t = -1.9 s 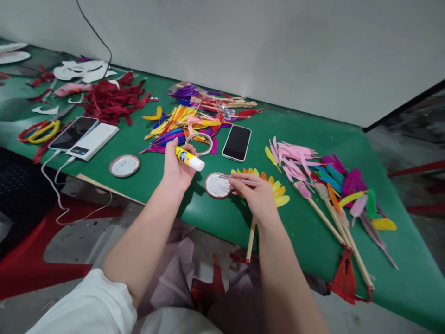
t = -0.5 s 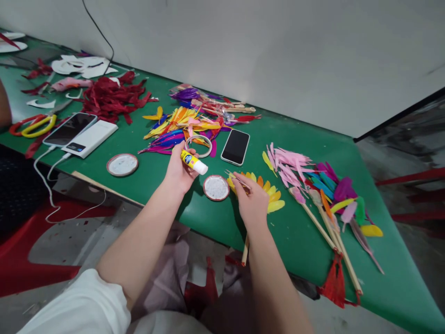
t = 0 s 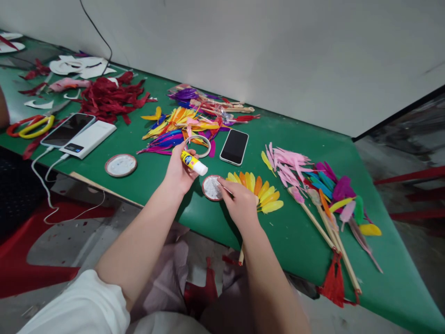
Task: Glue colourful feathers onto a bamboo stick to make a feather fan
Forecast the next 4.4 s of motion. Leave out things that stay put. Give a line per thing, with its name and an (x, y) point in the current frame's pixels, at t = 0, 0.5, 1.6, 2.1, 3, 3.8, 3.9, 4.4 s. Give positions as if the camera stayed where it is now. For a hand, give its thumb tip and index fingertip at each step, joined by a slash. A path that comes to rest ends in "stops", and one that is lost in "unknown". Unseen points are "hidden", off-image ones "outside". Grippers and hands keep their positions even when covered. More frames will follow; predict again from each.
yellow and white glue stick: (194, 163) (194, 163) (195, 164) (197, 162) (219, 178) (227, 179) (231, 181) (239, 187)
pinkish metal tweezers: (226, 188) (224, 190) (226, 189) (245, 182) (300, 213) (323, 220) (330, 224) (342, 226)
left hand: (186, 140)/(194, 152) (185, 139)/(194, 152) (188, 144)/(195, 153) (185, 139)/(194, 152) (200, 140)/(208, 155) (213, 142)/(219, 164) (217, 144)/(224, 166) (227, 155)/(237, 173)
right hand: (221, 187)/(215, 179) (220, 187)/(214, 181) (222, 187)/(215, 181) (253, 183)/(251, 179) (291, 209)/(311, 202) (302, 217)/(332, 210) (305, 221)/(335, 214) (321, 221)/(348, 218)

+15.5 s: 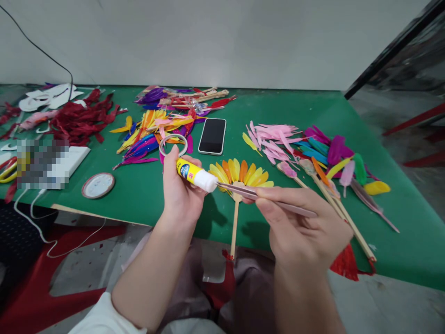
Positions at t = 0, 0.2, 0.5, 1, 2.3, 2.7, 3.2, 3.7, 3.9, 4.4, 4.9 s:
right hand: (256, 196)/(265, 188) (256, 196)/(267, 188) (256, 196)/(267, 188) (256, 195)/(266, 188) (256, 197)/(268, 189) (262, 195)/(272, 186) (258, 199)/(270, 191) (259, 198)/(274, 190) stops

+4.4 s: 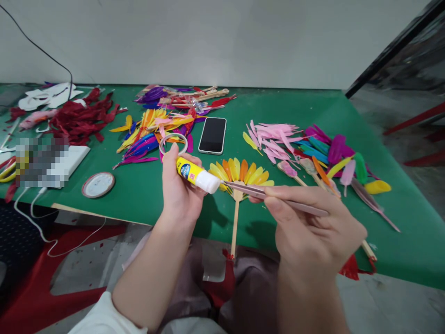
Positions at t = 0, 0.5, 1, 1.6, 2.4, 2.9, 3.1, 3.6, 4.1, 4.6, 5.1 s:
yellow and white glue stick: (197, 175) (199, 176) (198, 176) (198, 176) (199, 175) (198, 176) (199, 175) (200, 176) (197, 174) (196, 170) (195, 141)
pinkish metal tweezers: (275, 198) (276, 198) (273, 199) (272, 202) (274, 201) (275, 198) (272, 201) (274, 204) (281, 196) (272, 189) (276, 176)
left hand: (177, 143)/(183, 160) (178, 142)/(183, 161) (178, 142)/(185, 162) (178, 142)/(186, 162) (177, 142)/(187, 162) (177, 143)/(185, 161) (176, 141)/(185, 161) (177, 142)/(188, 163) (178, 141)/(189, 161) (172, 139)/(189, 155) (174, 138)/(190, 136)
right hand: (264, 195)/(277, 186) (264, 195)/(278, 188) (264, 196)/(276, 189) (261, 196)/(273, 189) (262, 198)/(274, 190) (265, 192)/(277, 186) (260, 197)/(271, 190) (263, 198)/(272, 191) (275, 192)/(281, 189) (279, 185)/(281, 184) (270, 175)/(272, 171)

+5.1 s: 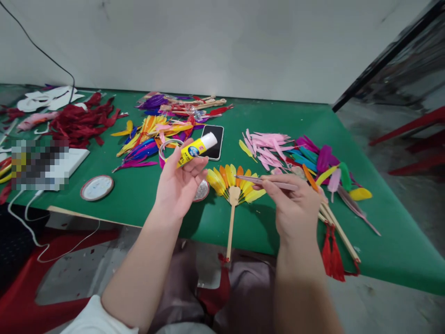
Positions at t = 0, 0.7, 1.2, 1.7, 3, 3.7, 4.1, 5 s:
yellow and white glue stick: (195, 149) (187, 149) (184, 151) (204, 164) (208, 165) (208, 164) (209, 165) (176, 146)
pinkish metal tweezers: (267, 182) (226, 180) (228, 178) (226, 178) (226, 179) (226, 178) (228, 178) (230, 174)
left hand: (177, 146)/(191, 144) (196, 164)/(189, 146) (197, 160)/(199, 163) (209, 175)/(209, 178) (212, 177)/(210, 180) (212, 176)/(211, 178) (213, 176)/(211, 180) (175, 148)/(185, 152)
right hand: (262, 181)/(264, 178) (223, 181)/(226, 177) (230, 176)/(228, 176) (226, 177)/(226, 177) (226, 177)/(225, 178) (225, 177)/(225, 178) (227, 177)/(227, 177) (235, 173)/(232, 171)

